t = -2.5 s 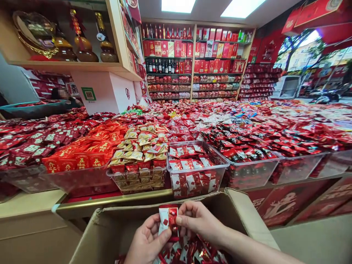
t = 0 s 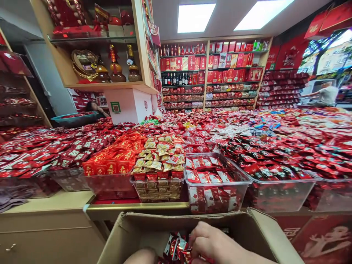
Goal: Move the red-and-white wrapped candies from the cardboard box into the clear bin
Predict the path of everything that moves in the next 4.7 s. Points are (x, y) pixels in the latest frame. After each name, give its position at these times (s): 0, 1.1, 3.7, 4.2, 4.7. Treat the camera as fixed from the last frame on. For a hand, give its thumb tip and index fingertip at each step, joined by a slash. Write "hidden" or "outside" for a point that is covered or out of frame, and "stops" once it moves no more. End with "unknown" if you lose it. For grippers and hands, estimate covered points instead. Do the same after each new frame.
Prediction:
red-and-white wrapped candy: hidden (186, 240) (203, 166) hidden hidden
left hand: (169, 258)/(163, 262) (177, 223)/(188, 236) unknown
right hand: outside (191, 238)/(190, 238) (201, 172)/(206, 171) unknown

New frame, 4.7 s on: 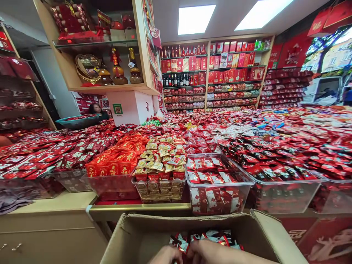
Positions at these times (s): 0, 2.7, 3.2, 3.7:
red-and-white wrapped candy: hidden (217, 161) (214, 173) hidden
right hand: outside (224, 168)/(225, 168) (223, 181)/(221, 178) (208, 209)/(211, 209)

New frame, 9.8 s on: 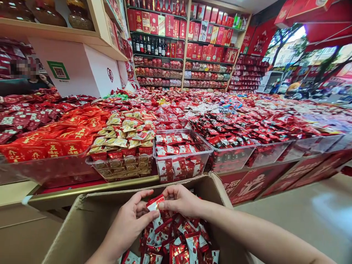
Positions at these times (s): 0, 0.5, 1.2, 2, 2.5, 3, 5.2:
red-and-white wrapped candy: (156, 209) (165, 203) (190, 141) (188, 144) hidden hidden hidden
red-and-white wrapped candy: hidden hidden hidden hidden hidden (190, 205) (195, 147)
left hand: (158, 208)/(154, 192) (163, 206)/(156, 185) (180, 156)/(183, 157) (180, 155)/(180, 157) (179, 190)/(175, 196) (191, 204)/(189, 203) (194, 158)/(189, 158)
right hand: (159, 207)/(164, 204) (166, 192)/(168, 195) (202, 146)/(197, 146) (198, 153)/(192, 157) (216, 169)/(212, 172) (204, 196)/(202, 198) unknown

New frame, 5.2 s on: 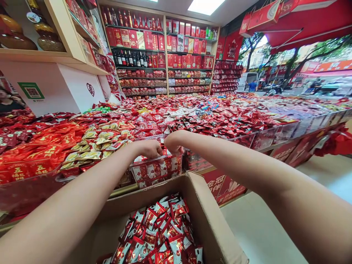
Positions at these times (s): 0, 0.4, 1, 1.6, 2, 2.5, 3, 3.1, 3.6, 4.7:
red-and-white wrapped candy: (166, 152) (166, 151) (150, 139) (151, 131) (156, 141) hidden hidden hidden hidden hidden
left hand: (165, 163)/(162, 163) (165, 162)/(162, 161) (164, 152)/(158, 142) (157, 139)/(154, 129) (159, 138)/(160, 137) (153, 140)/(151, 137) (146, 185)/(151, 187) (149, 214)/(154, 218) (182, 215)/(182, 206) (157, 181)/(162, 192)

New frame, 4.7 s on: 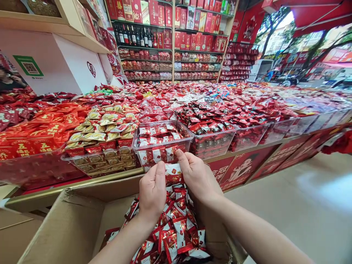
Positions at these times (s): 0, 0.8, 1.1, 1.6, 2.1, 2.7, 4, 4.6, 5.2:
red-and-white wrapped candy: (173, 174) (176, 188) (172, 185) (182, 126) (172, 133) (172, 136) hidden hidden hidden
left hand: (164, 165)/(169, 177) (172, 179)/(174, 176) (166, 171)/(171, 169) (165, 135)/(168, 134) (172, 148)/(168, 148) (170, 147)/(166, 147) (147, 225)/(153, 211) (148, 198)/(158, 197) (138, 194)/(155, 199)
right hand: (179, 151)/(185, 168) (179, 165)/(187, 179) (177, 170)/(184, 181) (184, 119)/(181, 122) (183, 135)/(178, 137) (185, 139)/(185, 141) (178, 224)/(178, 221) (151, 188)/(158, 191) (156, 183)/(157, 186)

